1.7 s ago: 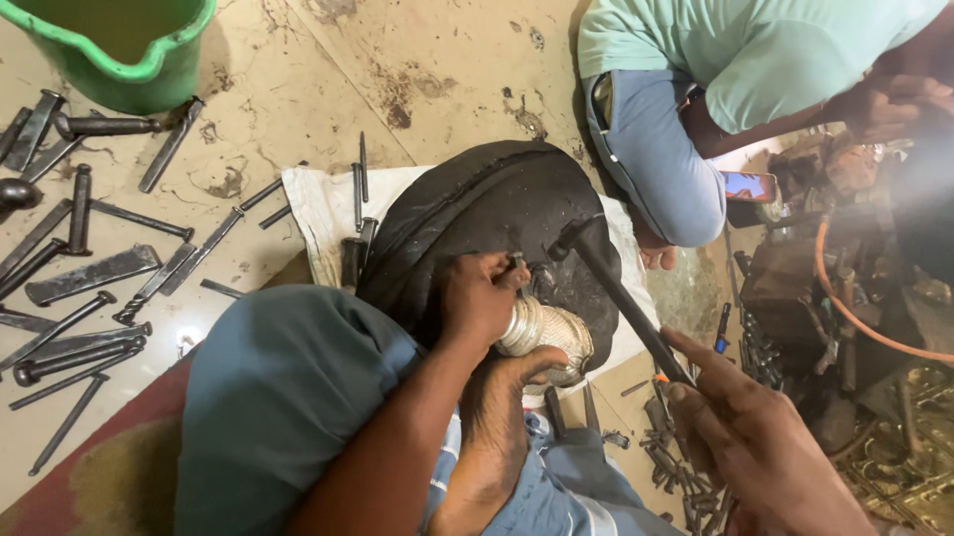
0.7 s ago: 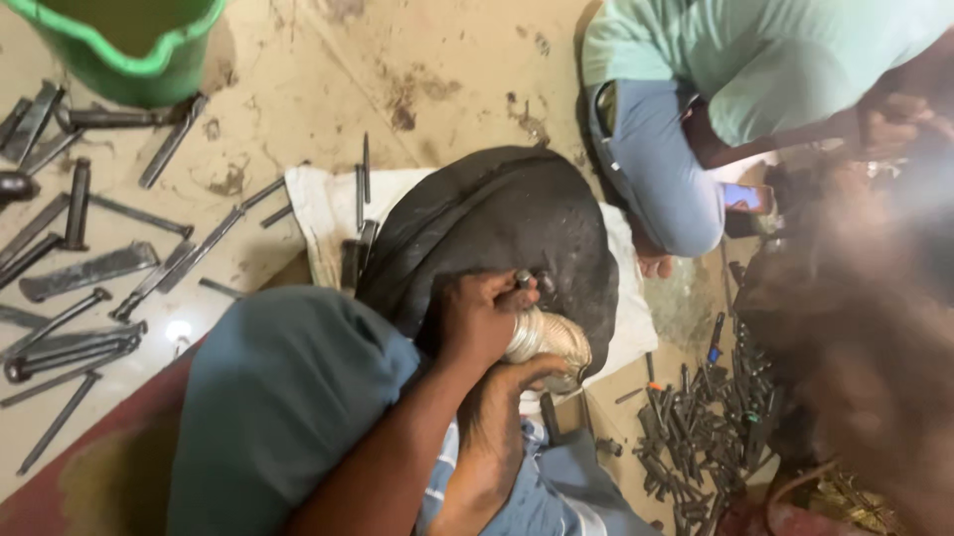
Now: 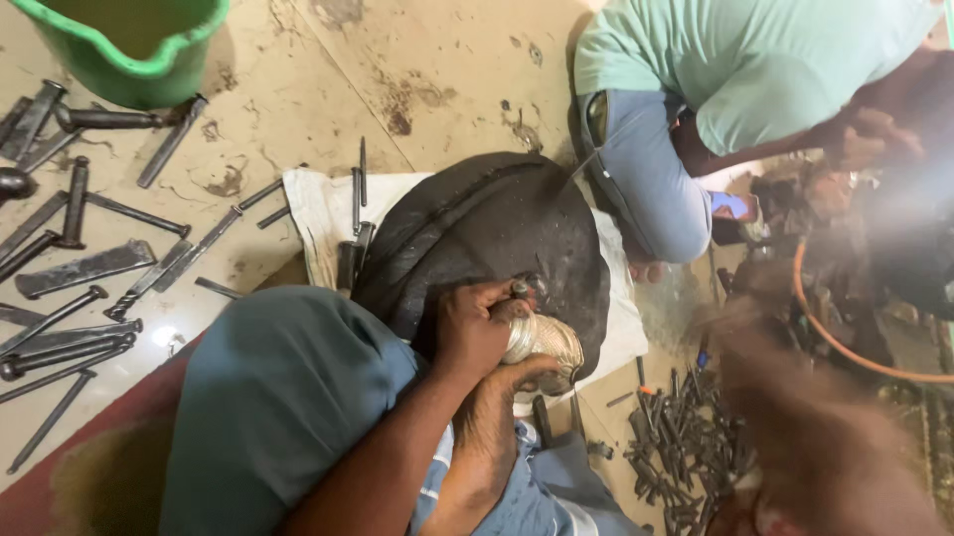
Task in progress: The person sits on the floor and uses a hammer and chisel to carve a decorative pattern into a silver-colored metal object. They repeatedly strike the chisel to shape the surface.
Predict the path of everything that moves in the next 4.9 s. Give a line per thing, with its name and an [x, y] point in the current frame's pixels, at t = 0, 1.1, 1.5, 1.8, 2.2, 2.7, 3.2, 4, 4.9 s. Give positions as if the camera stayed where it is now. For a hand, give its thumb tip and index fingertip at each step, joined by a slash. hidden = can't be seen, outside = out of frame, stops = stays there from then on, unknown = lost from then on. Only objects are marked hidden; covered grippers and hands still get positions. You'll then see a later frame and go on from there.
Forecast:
long-handled steel hammer: [656, 268] [642, 324] [672, 339] [633, 398] [589, 378] [604, 284] [650, 305] [747, 279] [597, 314]
small steel chisel: [520, 289] [518, 315] [512, 320] [513, 327] [510, 327] [469, 292] [487, 288] [522, 266] [517, 284]
left hand: [526, 305]/[530, 291] [516, 327]/[526, 315] [515, 330]/[525, 320] [507, 336]/[521, 328] [495, 332]/[510, 319] [479, 302]/[477, 297] [496, 300]/[497, 295] [526, 280]/[524, 272] [517, 292]/[523, 281]
right hand: [711, 416]/[698, 357] [721, 469]/[705, 404] [734, 485]/[718, 425] [717, 502]/[701, 444] [695, 490]/[700, 436] [578, 325]/[569, 314] [578, 355]/[579, 335] [748, 329]/[740, 282] [682, 401]/[693, 348]

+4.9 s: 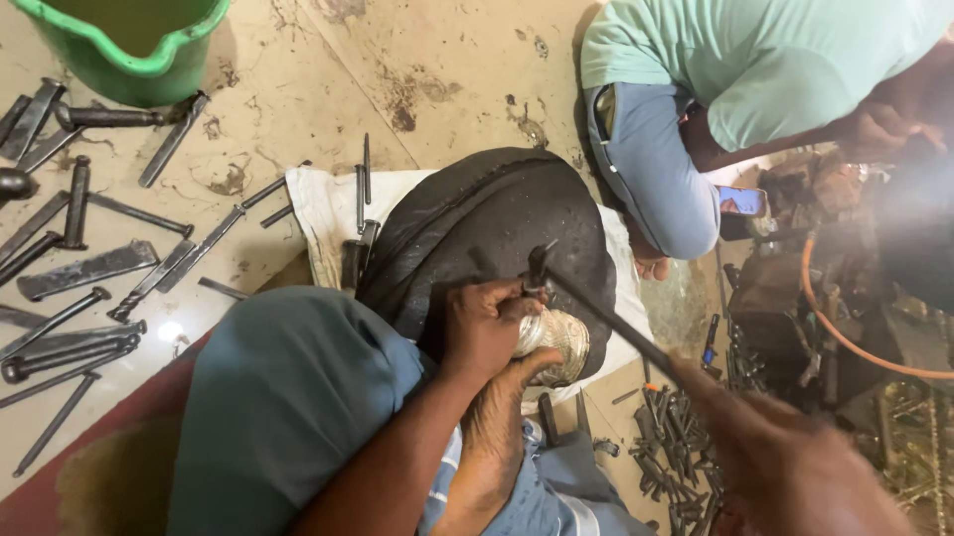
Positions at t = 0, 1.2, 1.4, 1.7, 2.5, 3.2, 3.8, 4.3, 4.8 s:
long-handled steel hammer: [614, 322] [632, 368] [722, 302] [679, 322] [781, 306] [646, 280] [681, 287] [671, 168] [565, 246]
engraved silver vessel: [553, 339] [553, 339] [553, 339] [553, 339] [553, 339] [536, 327] stops
small steel chisel: [532, 290] [528, 307] [527, 308] [525, 310] [476, 278] [482, 280] [503, 251] stops
left hand: [532, 299]/[538, 287] [527, 317]/[537, 309] [524, 315]/[537, 305] [516, 319]/[536, 301] [485, 288]/[489, 281] [493, 292]/[495, 285] [514, 261]/[505, 260] stops
right hand: [701, 412]/[712, 357] [718, 467]/[701, 406] [753, 460]/[746, 401] [756, 454]/[758, 416] [695, 395]/[710, 359] [582, 340]/[581, 321] [660, 344]/[665, 309] [672, 227]/[665, 205] [659, 294]/[646, 288]

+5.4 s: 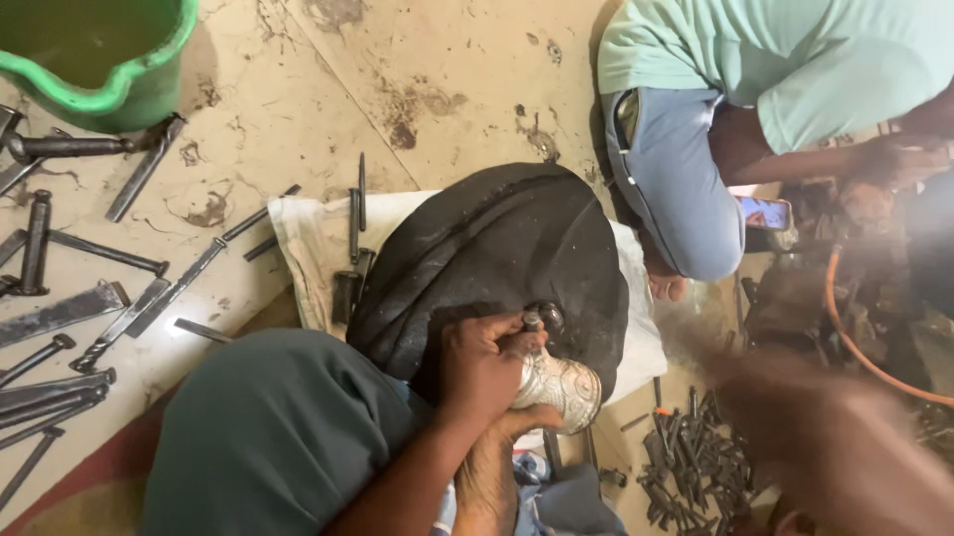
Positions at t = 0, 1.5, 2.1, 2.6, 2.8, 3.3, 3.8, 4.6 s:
long-handled steel hammer: [689, 339] [667, 356] [638, 386] [660, 348] [650, 346] [615, 330] [823, 158] [607, 389]
small steel chisel: [532, 320] [494, 327] [492, 335] [506, 322] [509, 318] [516, 327] [518, 332] [524, 359]
left hand: [541, 336]/[537, 321] [503, 335]/[495, 329] [502, 350]/[502, 345] [521, 334]/[514, 325] [524, 331]/[516, 330] [528, 338]/[522, 329] [527, 345]/[524, 338] [523, 364]/[532, 356]
right hand: [733, 428]/[714, 402] [652, 403]/[643, 389] [602, 417]/[618, 412] [640, 418]/[646, 401] [676, 432]/[683, 369] [698, 417]/[665, 343] [751, 447]/[739, 365] [725, 503]/[693, 432]

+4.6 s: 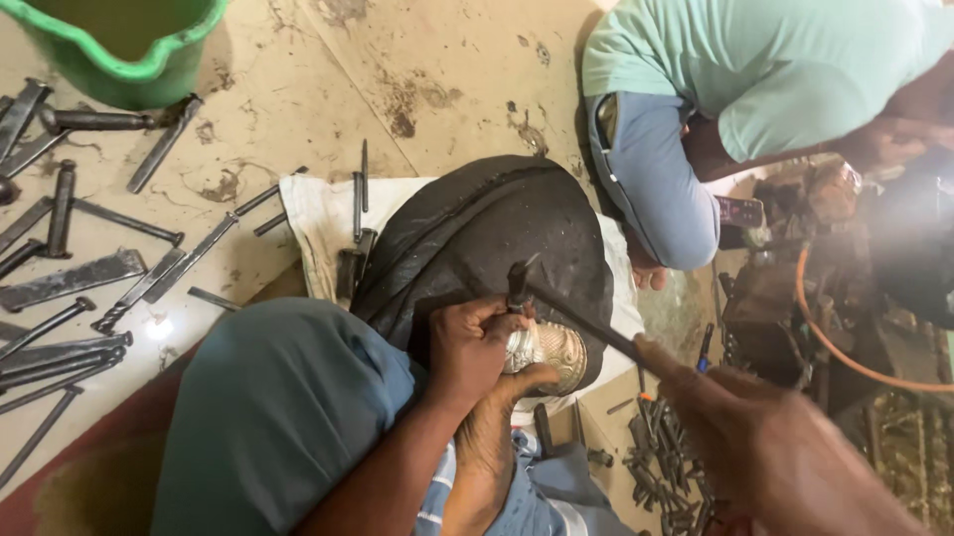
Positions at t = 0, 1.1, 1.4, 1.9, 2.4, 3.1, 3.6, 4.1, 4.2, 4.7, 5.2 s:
long-handled steel hammer: [593, 328] [613, 375] [587, 390] [619, 426] [597, 429] [578, 450] [565, 426] [555, 402] [550, 393] [540, 343] [539, 370]
engraved silver vessel: [546, 353] [546, 353] [546, 353] [546, 353] [546, 353] [515, 349] [516, 342] [516, 318] [510, 318] stops
small steel chisel: [517, 310] [512, 335] [501, 348] [449, 301] hidden hidden hidden hidden hidden hidden hidden
left hand: [517, 314]/[525, 307] [505, 347]/[526, 330] [500, 353]/[514, 339] [437, 327]/[435, 313] [564, 417]/[561, 396] [482, 372]/[522, 328] [478, 365]/[509, 319] [474, 354]/[503, 290] [466, 346]/[499, 291] [155, 291]/[148, 216] [107, 368]/[97, 348]
right hand: [697, 417]/[669, 360] [692, 479]/[680, 407] [684, 493]/[663, 426] [626, 468]/[627, 437] [588, 471]/[615, 446] [571, 511]/[588, 500] [555, 494]/[572, 479] [538, 465]/[551, 454] [533, 455]/[546, 445] [479, 400]/[486, 384] [538, 404]/[535, 392]

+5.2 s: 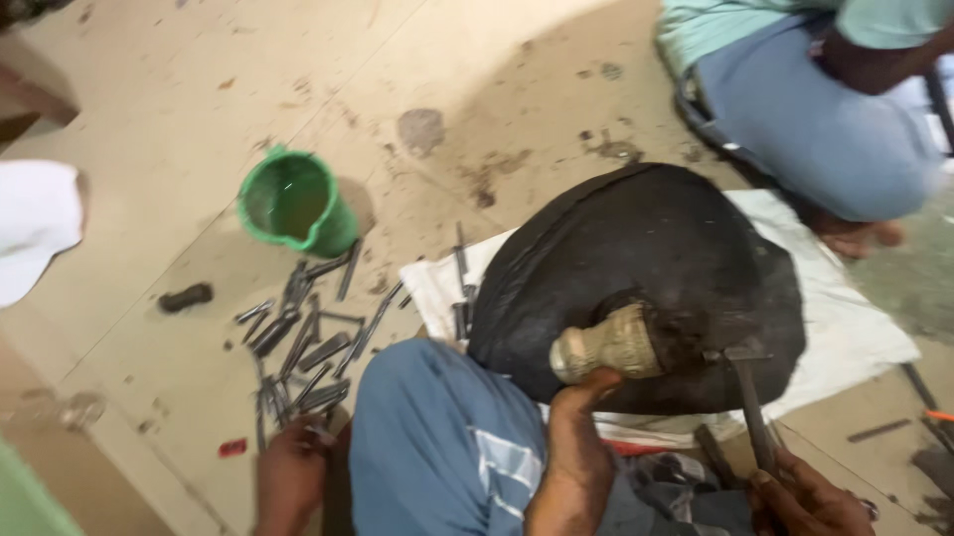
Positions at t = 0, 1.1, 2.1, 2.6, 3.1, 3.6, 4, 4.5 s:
long-handled steel hammer: [753, 417] [735, 275] [676, 339] [736, 297] [745, 314] [666, 364] [724, 362] [677, 388]
small steel chisel: hidden [591, 304] [589, 307] [590, 312] [590, 317] [589, 321] [588, 327] [589, 334]
left hand: [327, 435]/[325, 421] [582, 313]/[585, 301] [584, 319]/[577, 304] [590, 320]/[589, 304] [588, 325]/[589, 309] [584, 333]/[585, 317] [581, 335]/[584, 319] [581, 344]/[585, 325]
right hand: [757, 465]/[759, 448] [770, 370]/[751, 306] [749, 404]/[738, 346] [747, 422]/[752, 359] [754, 442]/[761, 374] [730, 462]/[736, 397] [747, 475]/[758, 412] [740, 490]/[742, 433]

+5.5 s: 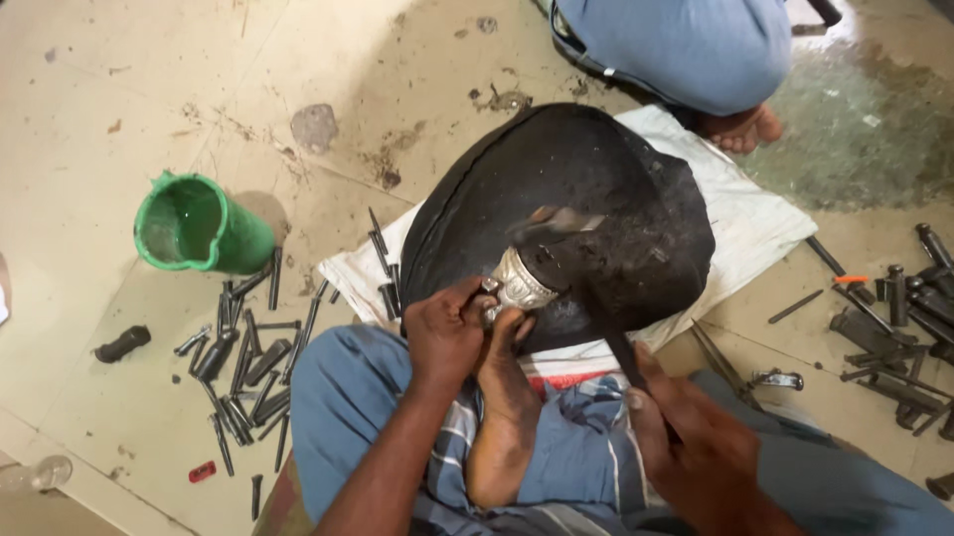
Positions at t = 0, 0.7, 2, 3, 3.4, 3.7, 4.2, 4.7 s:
long-handled steel hammer: [604, 320] [568, 330] [599, 247] [608, 218] [658, 202] [665, 212] [577, 292] [588, 289]
small steel chisel: [489, 284] [498, 295] [432, 282] [498, 248] [499, 252] [498, 256] [497, 261] [497, 268]
left hand: [485, 294]/[481, 277] [485, 306]/[484, 285] [444, 291]/[441, 280] [497, 260]/[490, 245] [494, 261]/[490, 247] [493, 261]/[492, 248] [496, 270]/[489, 252] [497, 279]/[492, 263]
right hand: [622, 400]/[621, 352] [609, 406]/[620, 361] [590, 307]/[592, 271] [641, 305]/[636, 250] [646, 326]/[651, 267] [651, 334]/[656, 274] [624, 366]/[626, 310] [637, 374]/[642, 320]

